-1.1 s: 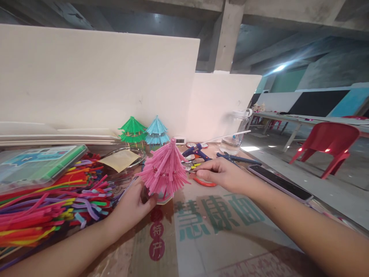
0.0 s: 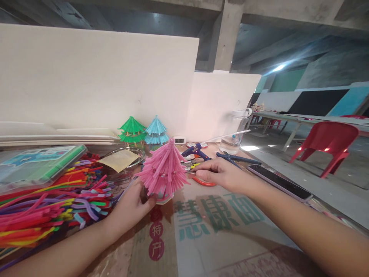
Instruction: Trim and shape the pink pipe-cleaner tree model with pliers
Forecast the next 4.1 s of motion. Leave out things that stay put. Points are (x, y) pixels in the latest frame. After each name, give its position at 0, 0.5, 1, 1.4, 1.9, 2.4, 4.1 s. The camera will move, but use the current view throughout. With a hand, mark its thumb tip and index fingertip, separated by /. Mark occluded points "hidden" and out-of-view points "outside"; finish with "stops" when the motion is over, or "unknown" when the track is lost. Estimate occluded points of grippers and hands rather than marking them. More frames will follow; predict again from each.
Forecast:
right hand: (192, 175)/(202, 185) (190, 175)/(206, 184) (191, 173)/(210, 182) (191, 174)/(208, 183) (191, 174)/(206, 184) (191, 176)/(204, 184) (191, 173)/(208, 183)

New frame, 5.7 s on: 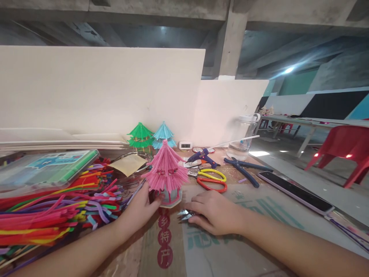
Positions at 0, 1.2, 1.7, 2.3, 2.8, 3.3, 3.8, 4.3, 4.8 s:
small metal snips: (185, 215) hidden (196, 165) (194, 169) (185, 180) (191, 169) (191, 167) (189, 168) (186, 170)
right hand: (189, 220)/(183, 212) (178, 253)/(167, 236) (204, 170)/(199, 158) (199, 169)/(197, 163) (189, 186)/(187, 176) (196, 170)/(193, 162) (197, 169)/(193, 160) (193, 167)/(194, 171) (187, 169)/(189, 182)

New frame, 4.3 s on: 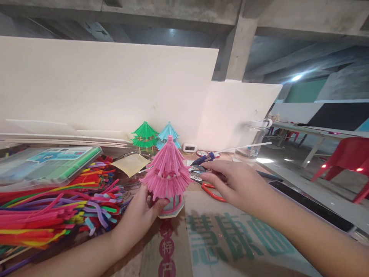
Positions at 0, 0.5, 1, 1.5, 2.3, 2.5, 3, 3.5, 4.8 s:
right hand: (202, 172)/(202, 176) (196, 174)/(197, 187) (194, 173)/(192, 186) (192, 173)/(193, 188) (192, 174)/(190, 187) (192, 175)/(189, 186) (192, 175)/(186, 182) (193, 173)/(188, 183) (192, 172)/(194, 185)

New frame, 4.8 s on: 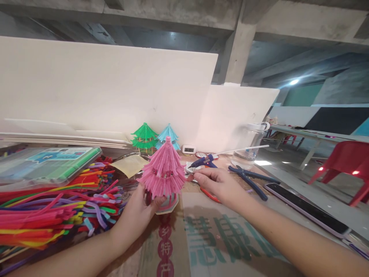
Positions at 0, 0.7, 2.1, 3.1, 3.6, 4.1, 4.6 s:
small metal snips: (191, 174) (191, 174) (191, 175) (191, 175) (190, 176) (190, 175) (212, 181)
left hand: (162, 193)/(158, 181) (165, 196)/(160, 175) (164, 194)/(160, 181) (164, 196)/(161, 182) (165, 195)/(160, 181) (166, 194)/(165, 186) (167, 194)/(165, 181)
right hand: (191, 174)/(192, 186) (191, 176)/(199, 191) (190, 175)/(200, 189) (192, 176)/(194, 188) (190, 178)/(196, 191) (190, 178)/(193, 188) (212, 182)/(216, 195)

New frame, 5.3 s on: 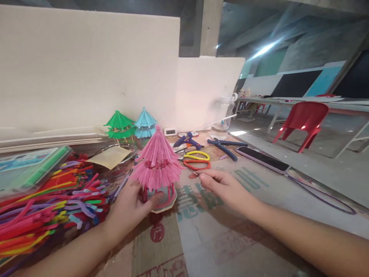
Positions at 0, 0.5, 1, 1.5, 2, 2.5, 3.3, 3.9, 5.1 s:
pink pipe-cleaner tree model: (157, 167) (161, 168) (163, 171) stops
left hand: (159, 189)/(152, 190) (157, 192)/(144, 198) (158, 195)/(155, 189) (159, 196)/(158, 186) (157, 195)/(158, 182) (157, 195)/(155, 189) (157, 194)/(157, 183) (155, 193)/(148, 194) (156, 193)/(158, 182)
right hand: (196, 173)/(195, 187) (196, 172)/(189, 181) (198, 172)/(188, 184) (198, 171)/(197, 187) (200, 173)/(194, 187) (199, 173)/(196, 188) (197, 174)/(187, 183) stops

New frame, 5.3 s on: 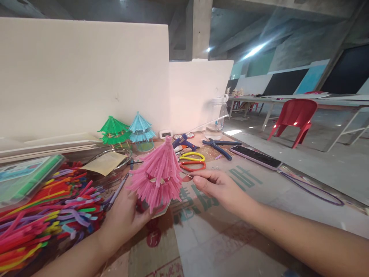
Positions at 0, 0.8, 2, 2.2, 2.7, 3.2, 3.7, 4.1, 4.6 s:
left hand: (150, 199)/(152, 190) (152, 199)/(153, 189) (152, 198)/(155, 186) (151, 198)/(154, 188) (153, 198)/(154, 187) (151, 197)/(147, 195) (150, 193)/(145, 194) (155, 196)/(156, 187) (152, 199)/(156, 185)
right hand: (188, 177)/(181, 186) (188, 178)/(181, 187) (190, 178)/(184, 190) (189, 178)/(182, 189) (188, 178)/(181, 187) (187, 179)/(182, 188) (190, 172)/(184, 182) (190, 177)/(181, 176) (190, 178)/(181, 179)

